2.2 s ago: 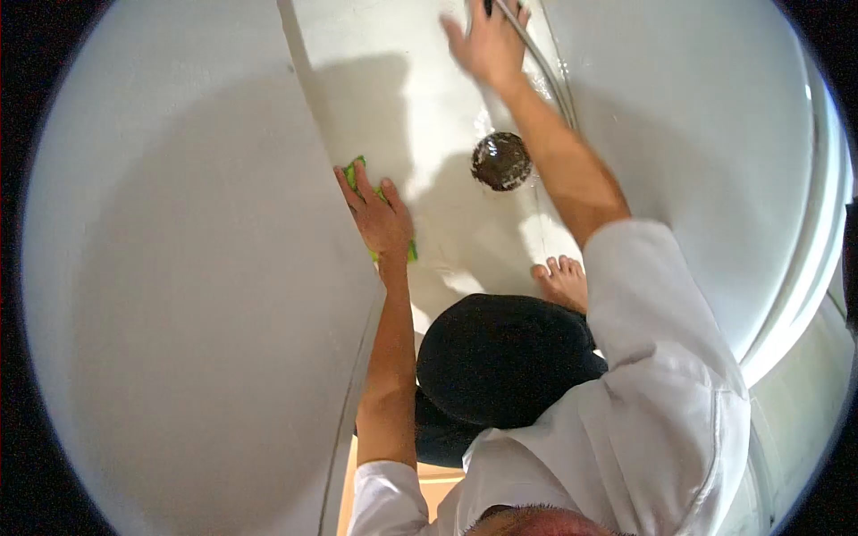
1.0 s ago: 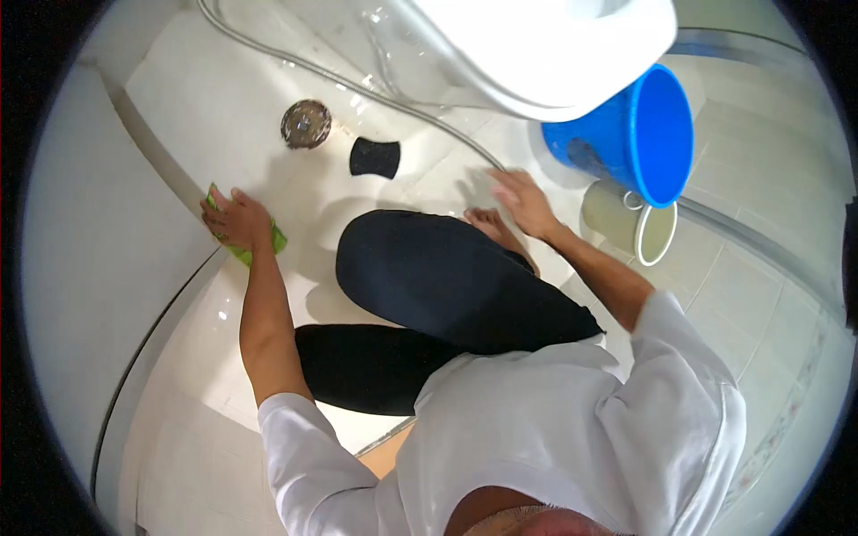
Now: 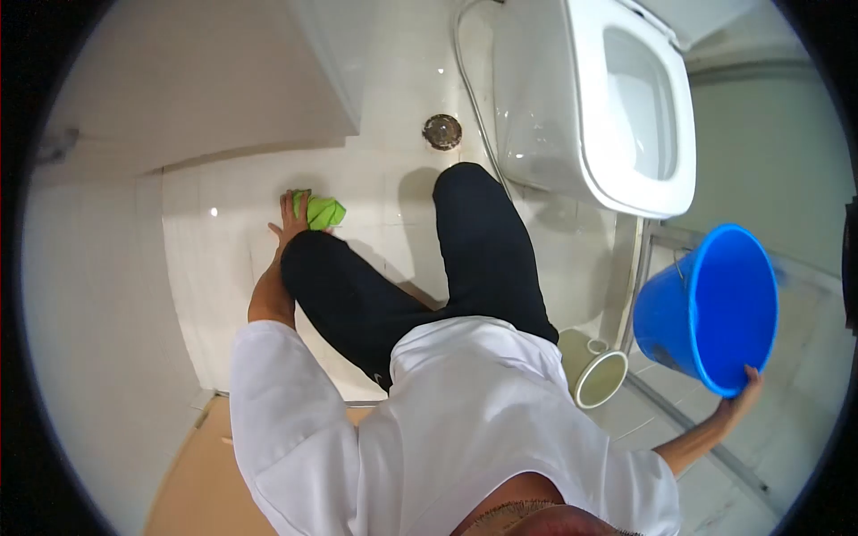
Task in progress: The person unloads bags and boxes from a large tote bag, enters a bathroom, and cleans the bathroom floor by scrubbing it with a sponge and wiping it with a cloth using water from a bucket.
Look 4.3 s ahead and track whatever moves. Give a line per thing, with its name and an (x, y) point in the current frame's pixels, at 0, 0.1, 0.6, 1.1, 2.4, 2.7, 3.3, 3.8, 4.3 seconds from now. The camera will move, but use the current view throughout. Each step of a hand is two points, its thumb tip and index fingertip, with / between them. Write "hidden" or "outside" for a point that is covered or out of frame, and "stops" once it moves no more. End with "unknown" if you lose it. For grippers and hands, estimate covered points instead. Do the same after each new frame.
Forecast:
green cloth: (319, 210) (319, 208) (294, 244) (303, 273) (324, 262) (366, 218) (360, 215) (376, 217) (376, 217)
black sponge: (460, 184) (460, 184) (460, 184) (460, 184) (460, 184) (460, 184) (448, 181) (560, 260) (540, 297)
blue plastic bucket: (711, 311) (738, 314) (779, 204) (452, 163) (223, 219) stops
left hand: (328, 228)/(307, 190) (325, 220)/(304, 188) (317, 260)/(296, 240) (319, 281)/(293, 270) (327, 265)/(314, 243) (362, 214)/(368, 181) (369, 217)/(376, 186) (546, 79)/(548, 64) (618, 125)/(624, 84)
right hand: (748, 364)/(749, 359) (775, 377)/(777, 368) (841, 288)/(847, 255) (513, 81)/(538, 20) (521, 185)/(516, 194) (514, 251)/(523, 232) (448, 193)/(450, 168) (553, 260)/(568, 250) (533, 299)/(553, 289)

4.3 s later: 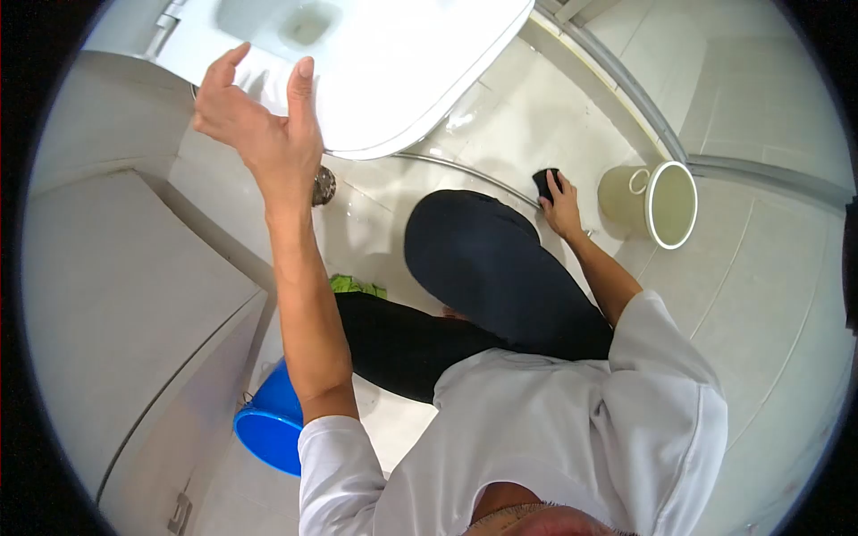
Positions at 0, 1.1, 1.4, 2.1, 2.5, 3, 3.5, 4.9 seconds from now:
black sponge: (547, 185) (543, 101) (496, 68) (495, 61) (495, 61) (495, 61) (495, 61) (609, 240)
small pale green bucket: (649, 204) (649, 204) (649, 204) (653, 202) (705, 151) (696, 74) (682, 82) (682, 82)
left hand: (316, 61)/(249, 45) (487, 72)/outside (487, 70)/outside (501, 62)/outside (493, 62)/outside (501, 58)/outside (492, 62)/outside (494, 56)/outside
right hand: (543, 193)/(549, 168) (526, 106)/(543, 86) (483, 88)/(496, 65) (685, 190)/(682, 177) (730, 142)/(725, 138) (704, 89)/(698, 90) (551, 78)/(551, 61) (595, 238)/(609, 232)

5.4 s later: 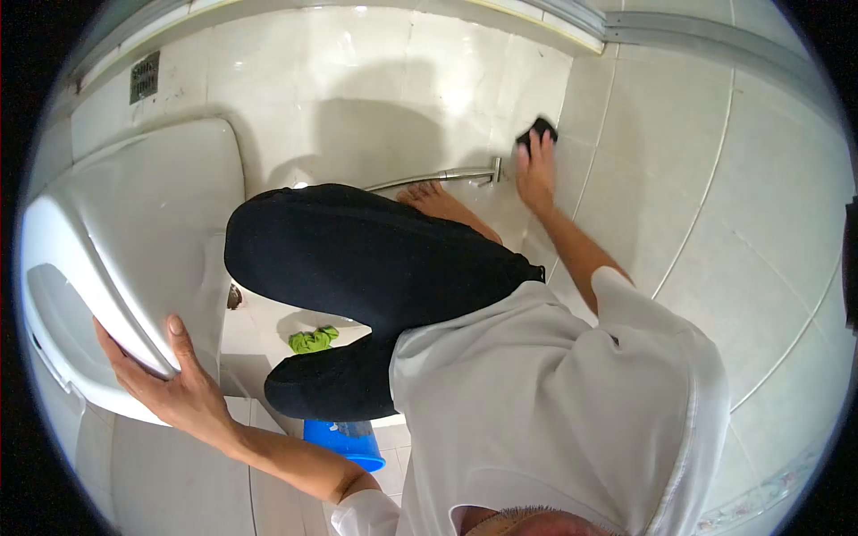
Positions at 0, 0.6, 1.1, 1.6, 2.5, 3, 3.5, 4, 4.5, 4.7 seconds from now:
black sponge: (538, 135) (519, 67) (469, 41) (467, 46) (392, 115) (354, 158) (239, 146) (246, 125) (157, 118) (130, 122)
left hand: (165, 308)/(103, 315) (168, 312)/(110, 319) (169, 312)/(108, 317) (163, 321)/(108, 324) (173, 318)/(112, 323) (172, 319)/(111, 322) (179, 320)/(119, 327) (187, 307)/(111, 339) (207, 328)/(128, 356) (223, 346)/(138, 373)
right hand: (521, 139)/(534, 121) (519, 94)/(512, 71) (480, 74)/(456, 53) (474, 84)/(445, 60) (380, 87)/(353, 73) (384, 154)/(353, 152) (270, 135)/(250, 144) (278, 137)/(246, 135) (170, 121)/(148, 132) (144, 126)/(126, 131)

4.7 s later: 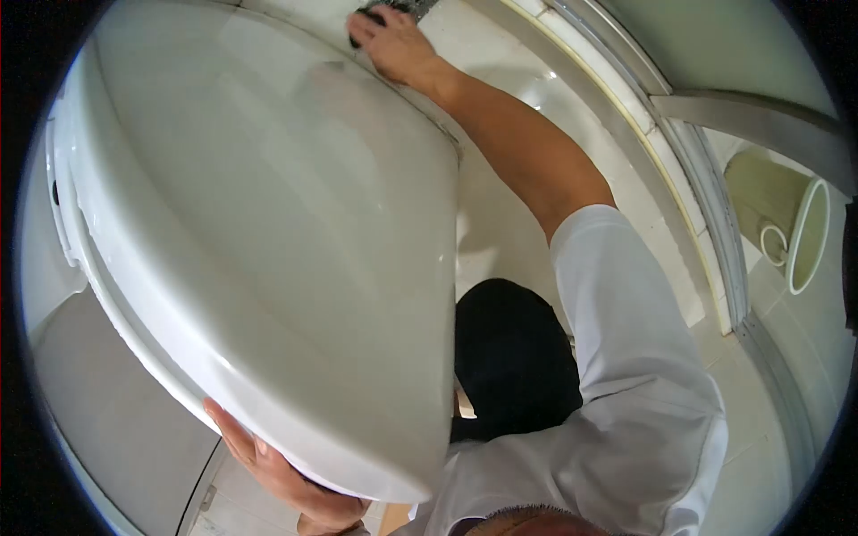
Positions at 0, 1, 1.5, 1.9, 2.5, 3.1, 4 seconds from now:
green cloth: (348, 352) (348, 352) (348, 352) (348, 352) (348, 352) (348, 352) (369, 401)
black sponge: (369, 23) outside (604, 241) (560, 108) (555, 169) (549, 219) (494, 237)
left hand: (382, 448)/(237, 414) (401, 454)/(271, 399) (403, 454)/(256, 400) (404, 442)/(256, 416) (355, 484)/(285, 492) (281, 396)/(271, 380) (357, 413)/(355, 409)
right hand: (375, 42)/(352, 25) (419, 21)/(406, 1) (582, 253)/(597, 221) (523, 120)/(555, 93) (537, 291)/(536, 270) (541, 224)/(541, 198) (493, 250)/(483, 216)

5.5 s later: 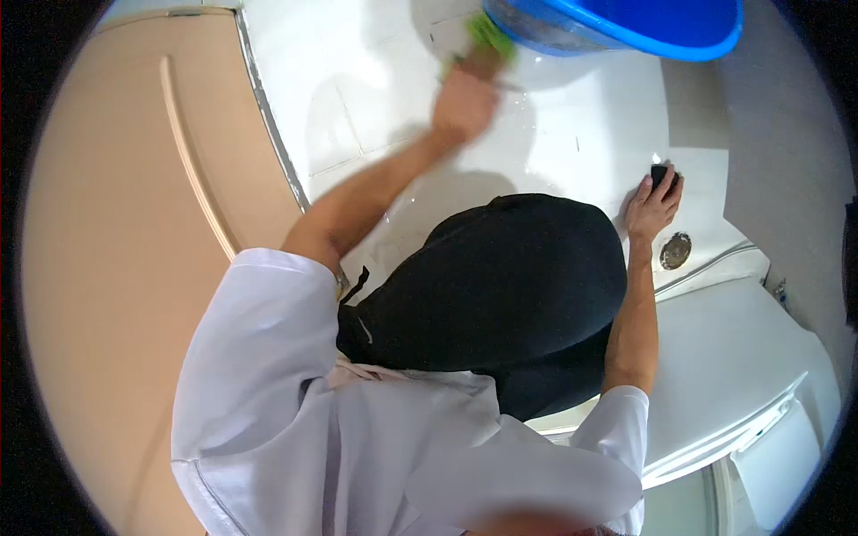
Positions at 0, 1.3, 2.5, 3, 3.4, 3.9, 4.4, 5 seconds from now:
green cloth: (485, 43) (612, 78) (685, 141) (688, 148) (684, 140) (682, 187) (683, 192) (680, 196)
black sponge: (664, 181) (585, 163) (602, 285) (624, 294) (537, 312) (426, 329) (405, 334) (419, 363)
left hand: (497, 84)/(501, 64) (593, 103)/(618, 92) (665, 171)/(689, 158) (665, 179)/(687, 165) (657, 172)/(680, 158) (652, 220)/(676, 209) (645, 231)/(669, 220) (651, 233)/(675, 220)
right hand: (647, 174)/(672, 163) (585, 179)/(594, 151) (576, 273)/(606, 278) (611, 284)/(627, 288) (510, 341)/(492, 363) (447, 317)/(429, 333) (427, 338)/(400, 339) (444, 358)/(421, 365)

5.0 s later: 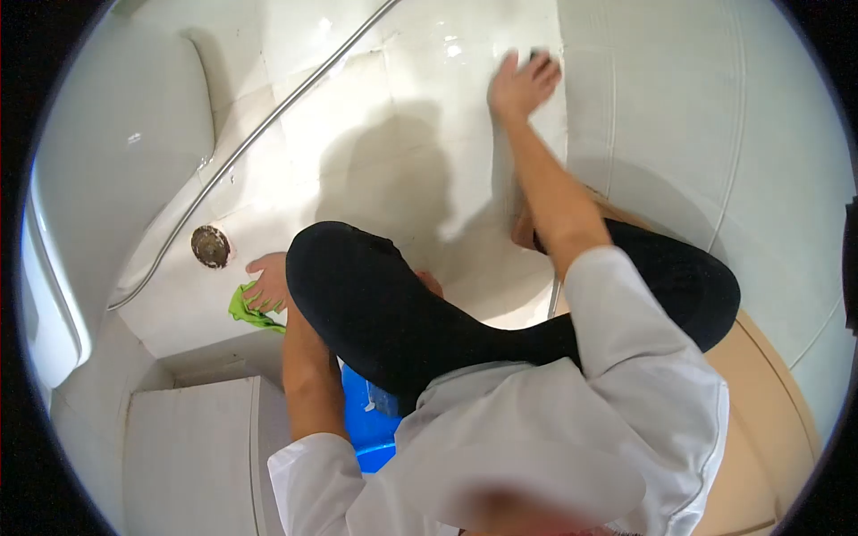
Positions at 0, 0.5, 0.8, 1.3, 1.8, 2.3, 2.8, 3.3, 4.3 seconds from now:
green cloth: (252, 304) (251, 307) (249, 307) (246, 309) (241, 307) (222, 291) (225, 290) (227, 307) (239, 299)
black sponge: (539, 62) (515, 117) (391, 28) (331, 63) (274, 179) (230, 251) (278, 90) (191, 265) hidden
left hand: (248, 246)/(233, 271) (248, 257)/(237, 284) (246, 262)/(239, 292) (246, 266)/(242, 296) (248, 260)/(232, 284) (250, 264)/(225, 274) (247, 278)/(229, 285) (240, 285)/(229, 296) (251, 277)/(239, 289)
right hand: (500, 54)/(536, 49) (460, 129)/(488, 100) (366, 57)/(391, 18) (329, 97)/(324, 65) (299, 190)/(271, 176) (251, 243)/(228, 248) (267, 114)/(265, 79) (203, 269)/(180, 271) (186, 353)/(183, 356)

